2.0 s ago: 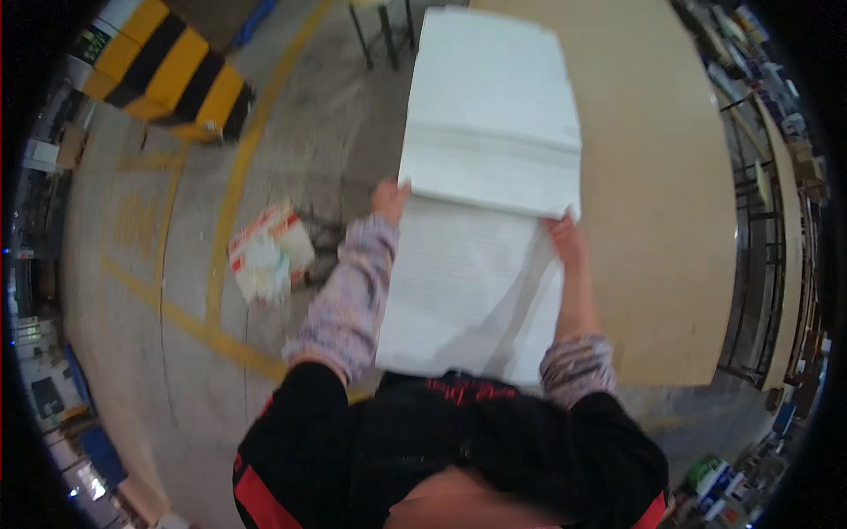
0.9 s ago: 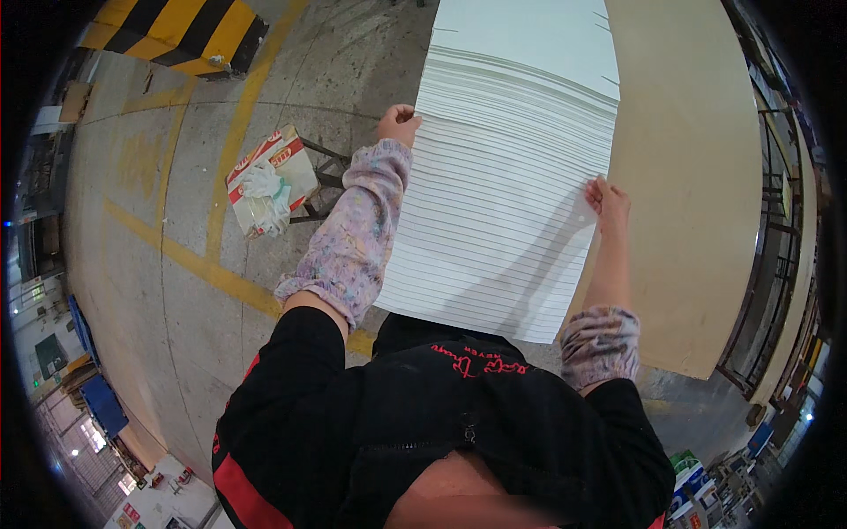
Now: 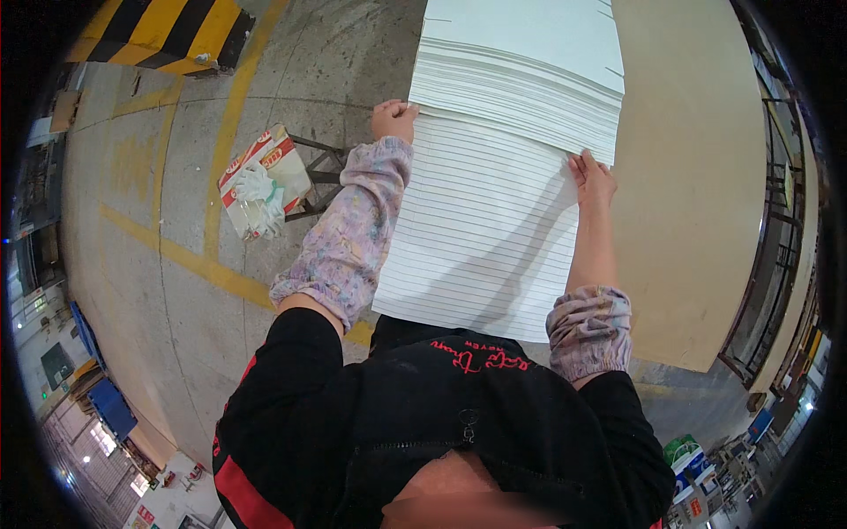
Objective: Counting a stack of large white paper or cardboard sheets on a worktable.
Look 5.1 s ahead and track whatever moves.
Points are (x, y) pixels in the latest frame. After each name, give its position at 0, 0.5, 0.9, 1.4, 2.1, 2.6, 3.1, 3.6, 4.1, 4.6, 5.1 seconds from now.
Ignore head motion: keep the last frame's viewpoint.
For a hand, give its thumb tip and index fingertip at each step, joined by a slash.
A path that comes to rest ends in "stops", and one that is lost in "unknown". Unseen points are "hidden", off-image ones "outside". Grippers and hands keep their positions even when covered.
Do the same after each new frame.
left hand: (417, 110)/(411, 113) (418, 127)/(408, 103) (417, 114)/(404, 103) (416, 114)/(415, 111) (413, 129)/(404, 107) (408, 117)/(409, 108) (414, 122)/(409, 123) (420, 121)/(406, 111) (420, 114)/(411, 108) (425, 110)/(428, 105) (431, 106)/(429, 109)
right hand: (585, 152)/(586, 158) (535, 153)/(522, 157) (507, 143)/(487, 144) (572, 154)/(565, 158) (548, 155)/(530, 157) (556, 156)/(539, 155) (586, 170)/(586, 175) (552, 160)/(538, 162) (517, 136)/(496, 132) (521, 143)/(501, 141) (600, 152)/(597, 161)

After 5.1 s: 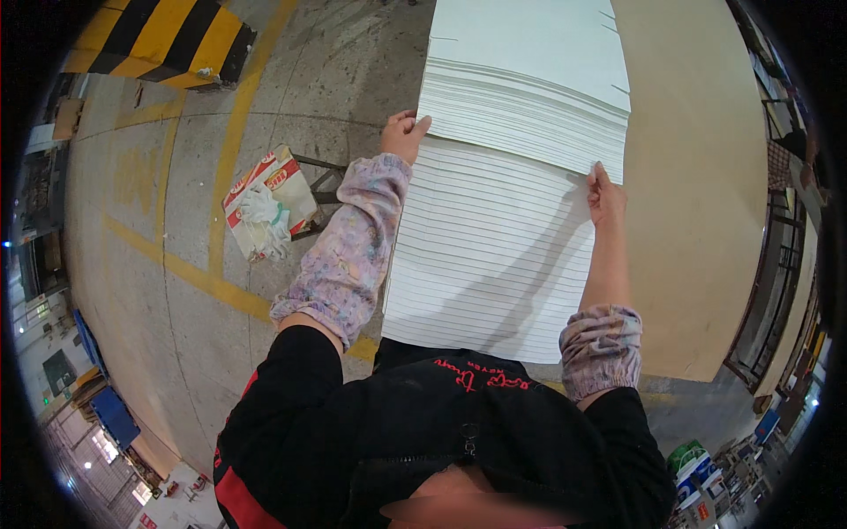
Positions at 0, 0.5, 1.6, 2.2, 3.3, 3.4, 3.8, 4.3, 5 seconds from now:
stack of white cardboard sheets: (525, 74) (525, 81) (523, 79) (509, 77) (500, 76) (499, 76) (498, 71) (504, 76) (492, 71)
left hand: (430, 125)/(429, 127) (423, 125)/(420, 133) (406, 123)/(408, 119) (403, 128)/(400, 122) (391, 121)/(384, 123) (389, 121)/(383, 121) (388, 130)/(381, 112) (383, 120)/(382, 114) (380, 121)/(373, 117)
right hand: (596, 165)/(593, 174) (595, 167)/(595, 174) (569, 161)/(562, 163) (561, 163)/(553, 168) (574, 160)/(573, 171) (572, 158)/(571, 170) (544, 155)/(528, 161) (549, 157)/(538, 158) (569, 163)/(564, 173)

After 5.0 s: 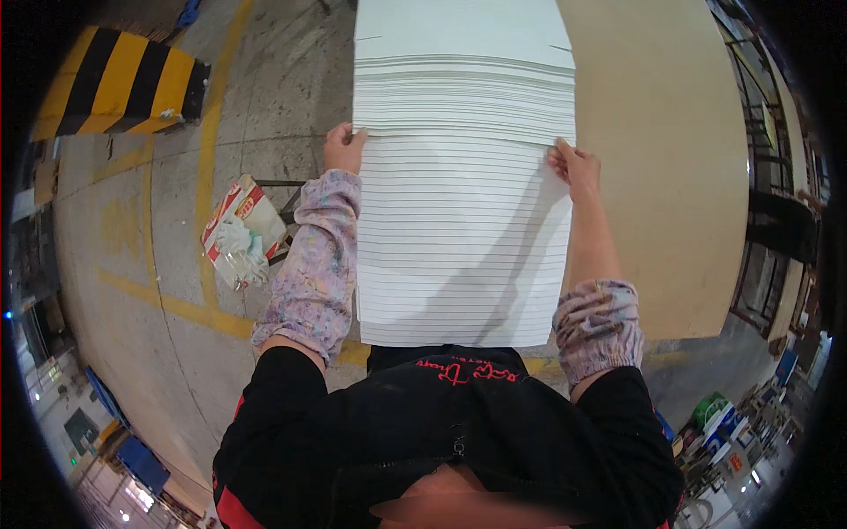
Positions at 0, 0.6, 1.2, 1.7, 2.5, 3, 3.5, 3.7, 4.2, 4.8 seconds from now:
stack of white cardboard sheets: (463, 62) (463, 52) (470, 58) (465, 55) (471, 51) (465, 52) (465, 48) (465, 51) (466, 54) (455, 47)
left hand: (365, 131)/(358, 129) (366, 126)/(354, 122) (374, 122)/(366, 129) (370, 121)/(360, 125) (370, 112)/(365, 120) (367, 115)/(359, 121) (368, 126)/(352, 113) (367, 120)/(355, 116) stops
right hand: (558, 140)/(555, 151) (471, 132)/(454, 133) (552, 131)/(554, 136) (545, 130)/(543, 135) (537, 118)/(522, 120) (551, 127)/(549, 130) (552, 139)/(541, 139) (539, 139)/(527, 139) (566, 131)/(567, 137) (543, 138)/(533, 144)

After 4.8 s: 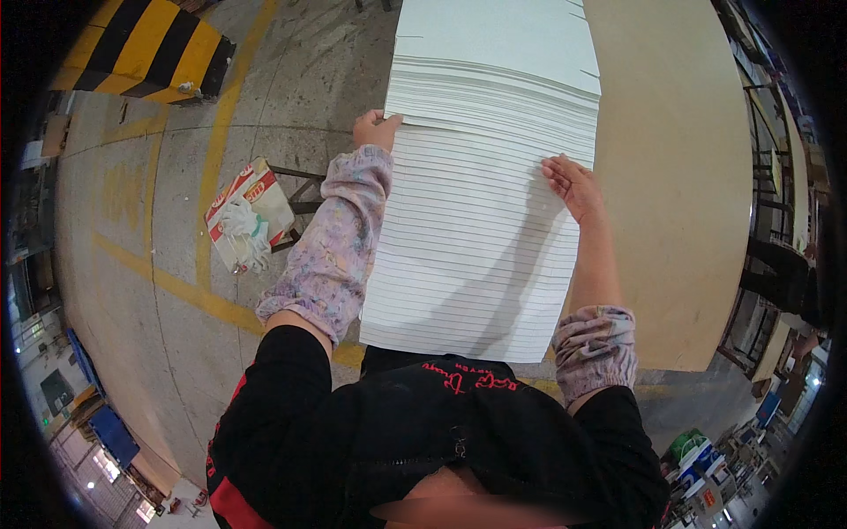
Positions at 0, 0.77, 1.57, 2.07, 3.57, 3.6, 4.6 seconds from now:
right hand: (566, 158)/(557, 162) (548, 133)/(534, 135) (560, 144)/(554, 148) (487, 143)/(472, 142) (592, 158)/(592, 163) stops

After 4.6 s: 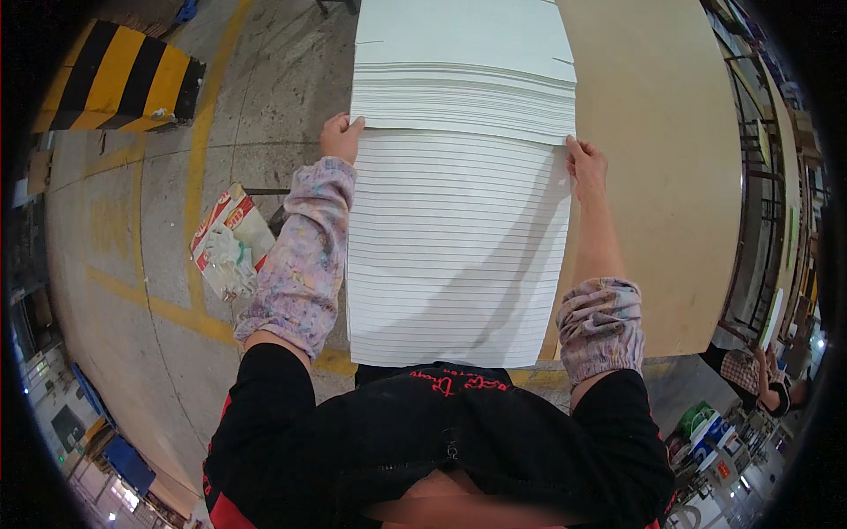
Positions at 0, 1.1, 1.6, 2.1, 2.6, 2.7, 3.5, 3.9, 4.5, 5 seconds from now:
stack of white cardboard sheets: (463, 65) (465, 56) (472, 51) (481, 44) (477, 47) (482, 47) (486, 54) (486, 55) (497, 57) (479, 54)
left hand: (361, 120)/(361, 121) (380, 131)/(360, 110) (380, 117)/(368, 104) (387, 110)/(370, 98) (386, 103)/(376, 108) (386, 104)/(377, 109) (388, 114)/(382, 112) (391, 112)/(375, 105) (387, 108)/(386, 107) (382, 110)/(376, 113)
right hand: (569, 140)/(569, 145) (566, 142)/(571, 146) (569, 137)/(577, 133) (538, 118)/(523, 121) (588, 123)/(585, 129) (585, 127)/(586, 133) (585, 130)/(589, 139) (587, 135)/(584, 143) (586, 130)/(581, 137) (572, 132)/(573, 138)

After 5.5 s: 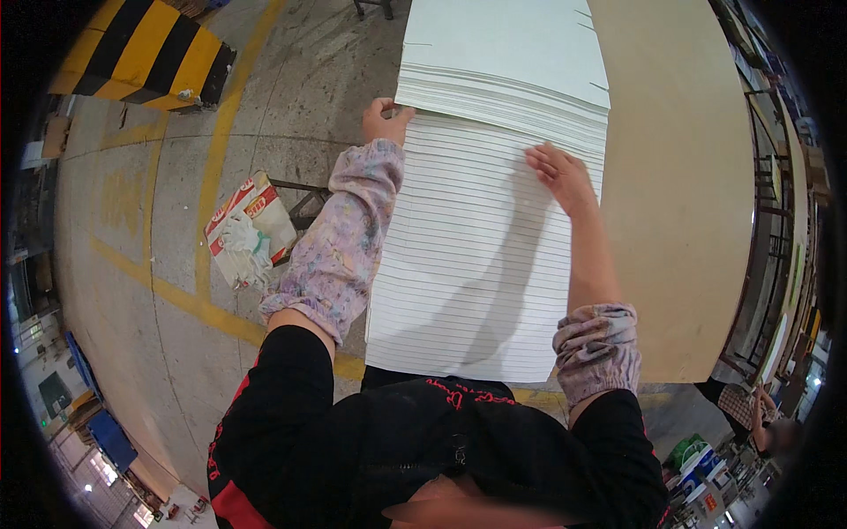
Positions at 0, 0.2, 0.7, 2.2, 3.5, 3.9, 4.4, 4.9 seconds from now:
stack of white cardboard sheets: (504, 62) (509, 66) (517, 66) (504, 64) (524, 65) (515, 76) (510, 74) (508, 74)
left hand: (406, 112)/(394, 107) (412, 111)/(409, 112) (411, 95)/(414, 96) (404, 109)/(396, 108) (407, 116)/(396, 116) (410, 117)/(404, 122) (409, 125)/(409, 125) (399, 120)/(392, 123)
right hand: (550, 144)/(541, 149) (563, 134)/(549, 134) (548, 130)/(524, 133) (575, 147)/(567, 152) (599, 151)/(593, 158) (593, 152)/(594, 156) (592, 153)/(592, 159) (585, 153)/(577, 161)

